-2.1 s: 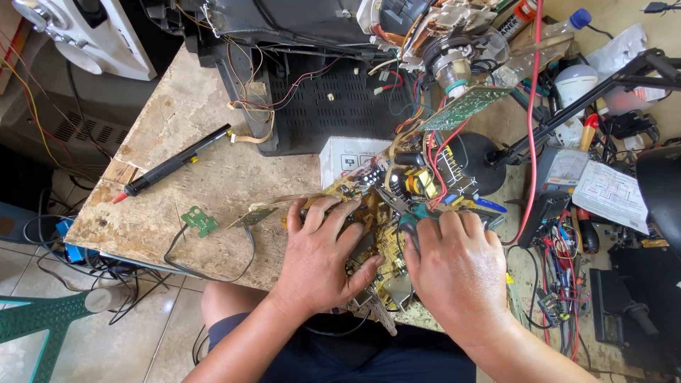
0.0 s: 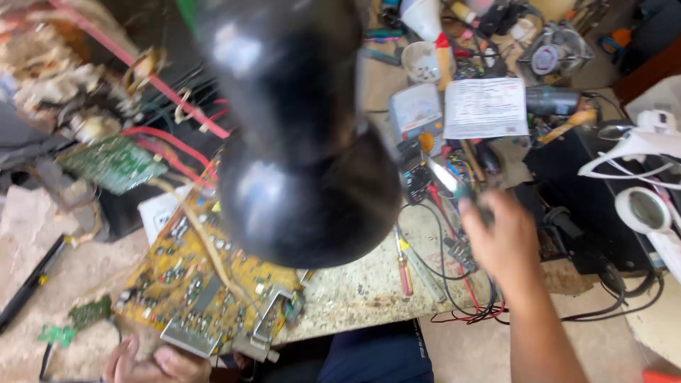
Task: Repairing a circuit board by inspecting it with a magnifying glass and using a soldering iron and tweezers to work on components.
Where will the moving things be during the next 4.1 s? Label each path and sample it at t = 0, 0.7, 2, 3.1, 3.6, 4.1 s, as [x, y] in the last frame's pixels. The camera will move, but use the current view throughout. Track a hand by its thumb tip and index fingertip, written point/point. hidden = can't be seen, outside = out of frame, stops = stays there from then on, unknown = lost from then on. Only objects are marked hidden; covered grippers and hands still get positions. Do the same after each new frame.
large circuit board: [208, 279] [231, 255] [238, 239] [209, 236] [206, 238] [223, 225]
teal-handled pliers: [464, 196] hidden hidden [449, 284] stops
white magnifying glass: [654, 226] [654, 226] [654, 226] [654, 226] outside hidden
left hand: [162, 352]/[134, 342] [162, 349]/[175, 344] [139, 334]/[137, 333] [184, 331]/[126, 327] [183, 322]/[134, 318] [187, 324]/[132, 320]
right hand: [464, 205]/[473, 215] [350, 180]/[337, 174] [312, 188]/[312, 184] [342, 305]/[341, 295] outside [551, 279]/[563, 262]

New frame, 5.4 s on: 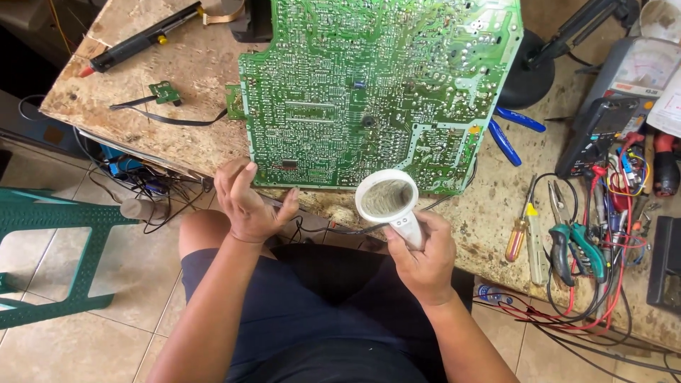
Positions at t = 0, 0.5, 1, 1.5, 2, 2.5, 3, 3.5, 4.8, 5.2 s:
white magnifying glass: [394, 209] [396, 208] [398, 207] [407, 204] [391, 199] [393, 203] [388, 202] [397, 205] [496, 208] [496, 208]
soldering iron: outside outside outside outside outside outside outside outside outside [675, 276]
left hand: [295, 192]/[252, 167] [296, 192]/[254, 167] [300, 189]/[252, 163] [335, 284]/[332, 265] [328, 249]/[321, 250] [328, 247]/[323, 249] [329, 248]/[325, 249] [328, 248]/[325, 249] [332, 253]/[331, 251] [219, 177]/[218, 173]
right hand: [387, 229]/[415, 216] [387, 229]/[416, 215] [392, 229]/[420, 215] [396, 225]/[427, 210] [384, 220]/[417, 205] [384, 223]/[418, 208] [384, 223]/[416, 208] [386, 226]/[420, 211] [525, 223]/[544, 217] unknown

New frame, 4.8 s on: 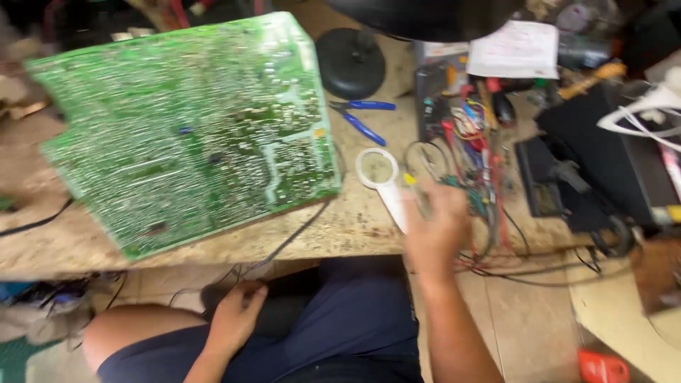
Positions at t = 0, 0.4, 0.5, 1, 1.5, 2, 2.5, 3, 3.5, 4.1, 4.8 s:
black and yellow desoldering pump: outside outside outside outside outside [28, 341] outside [73, 303] [83, 279] [103, 264] [43, 310]
soldering iron: [580, 183] [525, 195] [504, 199] [420, 217] [328, 237] [314, 227] [310, 227] [310, 223] [309, 222] [314, 220] [316, 223]
left hand: [264, 290]/[265, 288] [73, 275]/[72, 272] outside outside outside [147, 315]/[133, 307] [48, 368]/[85, 317] [157, 264]/[150, 253] [160, 246]/[154, 235] [168, 233]/[168, 230] [117, 282]/[162, 273]

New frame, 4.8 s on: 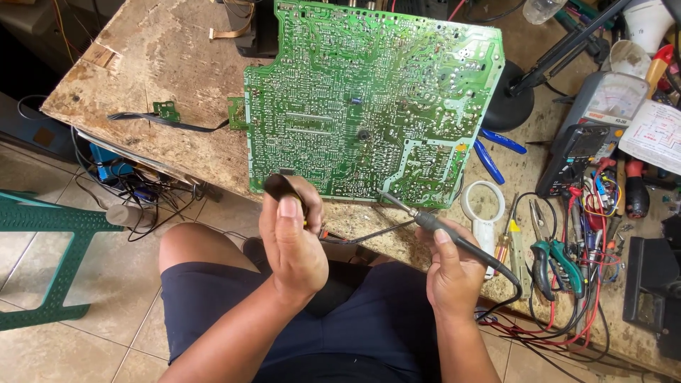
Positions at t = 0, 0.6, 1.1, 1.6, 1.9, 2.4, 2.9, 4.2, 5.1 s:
black and yellow desoldering pump: [287, 197] [295, 198] [299, 198] [314, 190] [320, 190] [336, 218] [318, 196] [371, 196] [244, 206]
soldering iron: [435, 224] [435, 223] [432, 221] [432, 221] [433, 223] [434, 222] [432, 231] [462, 227] [457, 228]
left hand: [289, 200]/[314, 208] [316, 192]/[306, 185] [320, 193]/[309, 184] [336, 184]/[325, 177] [339, 180]/[335, 181] [340, 222]/[353, 237] [334, 191]/[340, 191] [375, 178]/[365, 185] [270, 195]/[259, 207]
right hand: [439, 234]/[441, 220] [440, 233]/[442, 220] [438, 232]/[438, 216] [438, 232]/[436, 216] [439, 233]/[436, 217] [438, 233]/[438, 217] [434, 236]/[437, 218] [465, 240]/[464, 226] [459, 238]/[460, 223]

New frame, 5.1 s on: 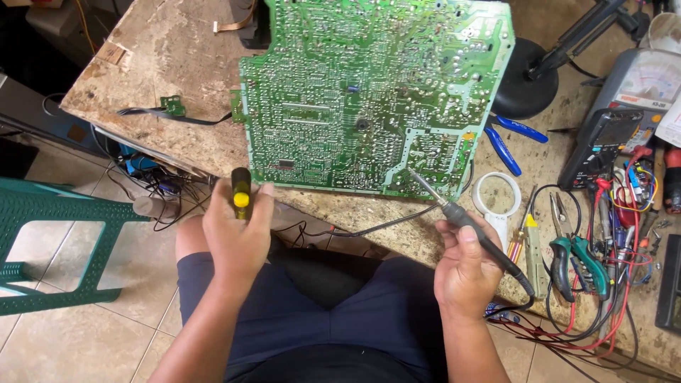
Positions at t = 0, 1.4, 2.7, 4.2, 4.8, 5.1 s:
black and yellow desoldering pump: [242, 196] [225, 213] [296, 186] [288, 203] [369, 190] [368, 189]
soldering iron: [463, 220] [441, 220] [436, 217] [456, 220] [466, 222] [463, 221]
left hand: [268, 186]/[257, 197] [255, 210]/[228, 189] [319, 180]/[305, 171] [293, 210]/[311, 226] [368, 186]/[362, 147] [367, 184]/[365, 151]
right hand: [464, 231]/[466, 216] [443, 229]/[449, 211] [438, 233]/[443, 212] [458, 229]/[461, 211] [467, 232]/[473, 213] [465, 233]/[470, 214]

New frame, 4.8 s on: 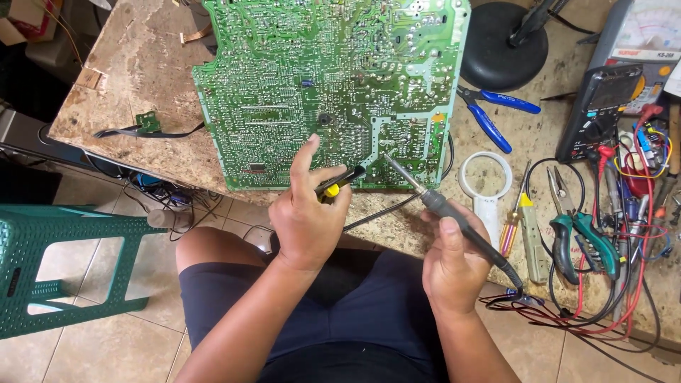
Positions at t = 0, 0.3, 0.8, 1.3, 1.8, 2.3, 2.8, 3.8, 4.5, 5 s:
white magnifying glass: [486, 199] [486, 199] [486, 199] [486, 199] [486, 199] [486, 199] [486, 199] [486, 199] [498, 200] [366, 213]
black and yellow desoldering pump: [334, 185] [334, 184] [338, 183] [329, 180] [329, 178] [330, 178] [234, 255] [304, 260] [317, 239] [318, 236]
soldering iron: [443, 209] [440, 208] [437, 208] [436, 207] [435, 208] [435, 208] [456, 217] outside hidden hidden
left hand: [337, 181]/[317, 142] [337, 179]/[323, 146] [334, 175]/[320, 150] [328, 179]/[315, 153] [335, 177]/[316, 153] [331, 178]/[317, 156] [251, 240]/[248, 225] [322, 269]/[315, 261] [325, 246]/[318, 241] [328, 242]/[317, 243]
right hand: [444, 219]/[450, 199] [443, 220]/[449, 200] [442, 224]/[444, 204] [442, 221]/[444, 204] [439, 223]/[442, 204] [440, 221]/[440, 203] [462, 233]/[464, 211] outside [479, 224]/[510, 221] [361, 234]/[389, 219]

